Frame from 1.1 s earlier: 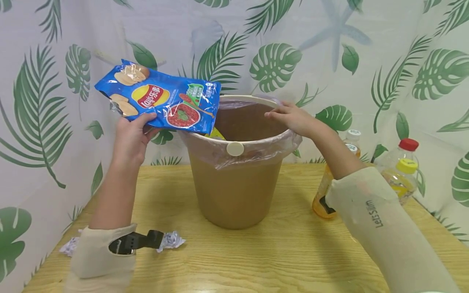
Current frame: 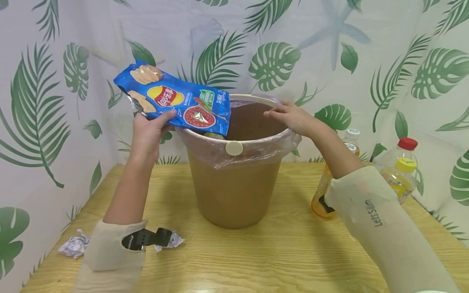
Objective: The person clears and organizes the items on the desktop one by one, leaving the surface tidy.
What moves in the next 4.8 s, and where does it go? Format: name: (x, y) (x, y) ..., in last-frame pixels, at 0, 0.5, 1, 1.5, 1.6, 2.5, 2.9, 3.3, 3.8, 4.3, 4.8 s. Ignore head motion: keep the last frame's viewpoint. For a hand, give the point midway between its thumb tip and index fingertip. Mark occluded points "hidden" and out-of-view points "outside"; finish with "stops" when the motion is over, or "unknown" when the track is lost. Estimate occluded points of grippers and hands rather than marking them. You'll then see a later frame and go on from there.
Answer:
blue Lay's chip bag: (174, 100) (179, 105) (182, 105) (186, 106) (186, 106) (219, 132) stops
left hand: (177, 107) (173, 103) (178, 107) (184, 110) (185, 110) (188, 111) (184, 114) (173, 141) (181, 185) (191, 211) (187, 226)

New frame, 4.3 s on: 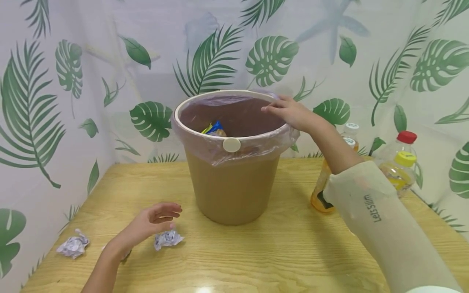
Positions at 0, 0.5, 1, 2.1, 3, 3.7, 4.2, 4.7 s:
crumpled white paper ball: (168, 238) (168, 238) (168, 238) (166, 236) (165, 236) (166, 235) (167, 233) (170, 226)
left hand: (190, 209) (186, 224) (184, 229) (183, 229) (184, 227) (184, 227) (185, 224) (187, 217)

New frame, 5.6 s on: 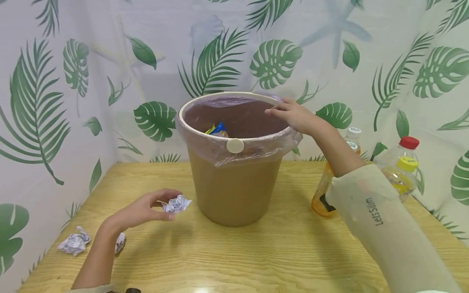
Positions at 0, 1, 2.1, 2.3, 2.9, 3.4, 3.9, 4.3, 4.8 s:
crumpled white paper ball: (175, 205) (169, 186) (162, 153) (160, 148) (160, 129) (167, 116) (180, 109) (198, 105) (209, 109)
left hand: (191, 199) (184, 182) (177, 153) (176, 148) (175, 131) (182, 120) (195, 113) (208, 109) (219, 114)

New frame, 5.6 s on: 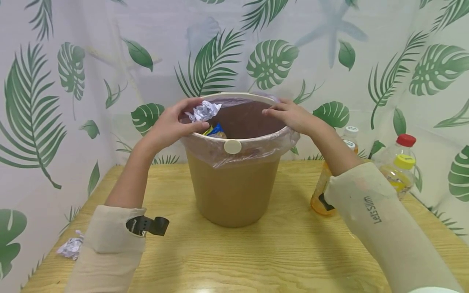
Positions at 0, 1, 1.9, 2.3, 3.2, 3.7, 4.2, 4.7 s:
left hand: (215, 116) (215, 116) (192, 113) (165, 128) (124, 191) (128, 212) (137, 228) (138, 232)

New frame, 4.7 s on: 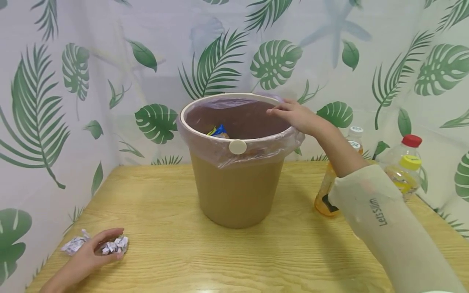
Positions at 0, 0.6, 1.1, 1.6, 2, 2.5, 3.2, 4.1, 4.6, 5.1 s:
crumpled white paper ball: (115, 246) (117, 246) (117, 247) (117, 247) (116, 247) (116, 246) (122, 240) (137, 218) (142, 206) (148, 191)
left hand: (140, 232) (141, 234) (143, 235) (143, 235) (143, 235) (143, 233) (147, 228) (160, 209) (165, 198) (172, 185)

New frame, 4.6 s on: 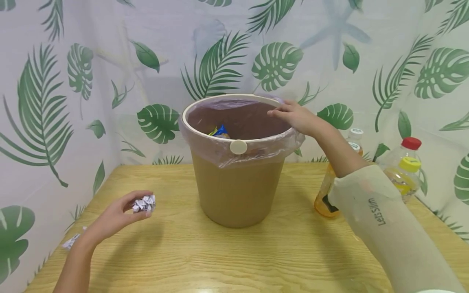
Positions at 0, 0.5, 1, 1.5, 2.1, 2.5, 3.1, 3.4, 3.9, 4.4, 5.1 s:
crumpled white paper ball: (144, 204) (150, 190) (156, 175) (160, 164) (162, 153) (163, 145) (163, 132) (166, 126) (174, 119) (192, 111) (204, 115)
left hand: (166, 198) (173, 185) (178, 172) (181, 162) (183, 152) (184, 146) (184, 134) (187, 130) (195, 122) (210, 114) (221, 117)

